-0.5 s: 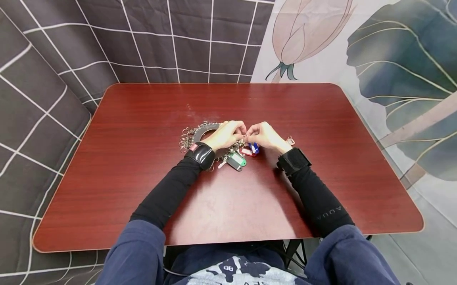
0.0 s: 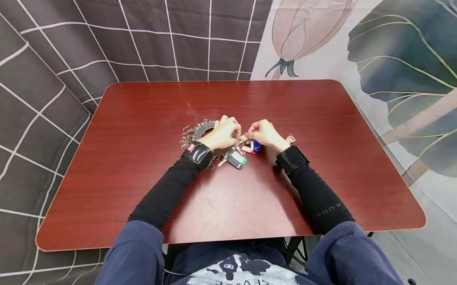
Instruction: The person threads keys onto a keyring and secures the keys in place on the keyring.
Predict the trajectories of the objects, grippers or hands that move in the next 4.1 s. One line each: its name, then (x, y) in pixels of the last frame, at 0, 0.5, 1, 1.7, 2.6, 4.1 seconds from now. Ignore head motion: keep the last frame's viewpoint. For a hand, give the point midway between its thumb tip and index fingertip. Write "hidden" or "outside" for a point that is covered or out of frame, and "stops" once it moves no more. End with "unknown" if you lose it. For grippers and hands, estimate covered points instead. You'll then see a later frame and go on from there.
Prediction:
key with blue tag: (256, 146) (258, 149) (259, 151) (255, 146) (245, 148) (246, 150)
right hand: (251, 136) (253, 142) (249, 146) (247, 137) stops

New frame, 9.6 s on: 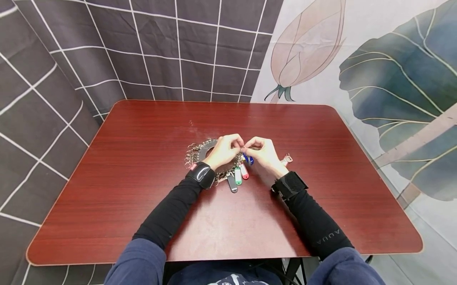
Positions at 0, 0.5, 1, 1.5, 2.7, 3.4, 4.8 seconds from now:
key with blue tag: (249, 159) (249, 159) (249, 158) (249, 159) (250, 159) (253, 156) (254, 168)
right hand: (246, 149) (247, 148) (246, 150) (246, 150) (248, 148) (256, 144) (274, 148)

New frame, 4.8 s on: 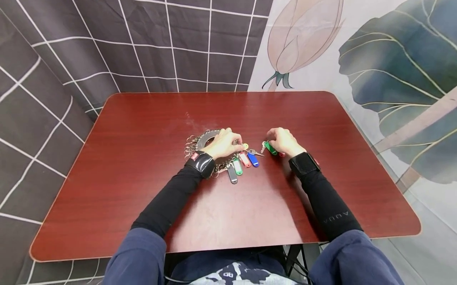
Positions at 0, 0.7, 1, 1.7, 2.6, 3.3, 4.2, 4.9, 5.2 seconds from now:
key with green tag: (271, 148) (262, 144) (266, 146) (261, 150) (245, 147) (245, 147) (249, 148) (247, 147) (244, 147)
left hand: (246, 147) (231, 147) (227, 148) (241, 139) (241, 134) stops
right hand: (272, 139) (269, 133) (265, 134) (256, 141) (242, 137) stops

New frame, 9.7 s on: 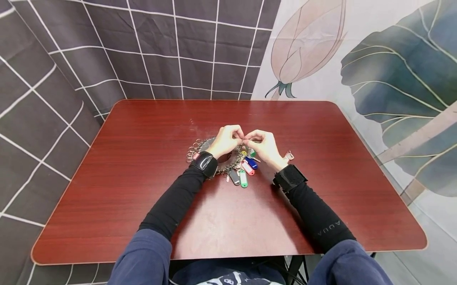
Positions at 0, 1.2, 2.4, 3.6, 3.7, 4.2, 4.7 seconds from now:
key with green tag: (253, 154) (253, 152) (253, 151) (255, 148) (255, 148) (255, 154) (247, 146)
left hand: (245, 139) (246, 138) (248, 139) (248, 138) (248, 138) (235, 159) (235, 150)
right hand: (248, 140) (247, 140) (249, 140) (258, 137) (259, 136) (277, 140) (293, 147)

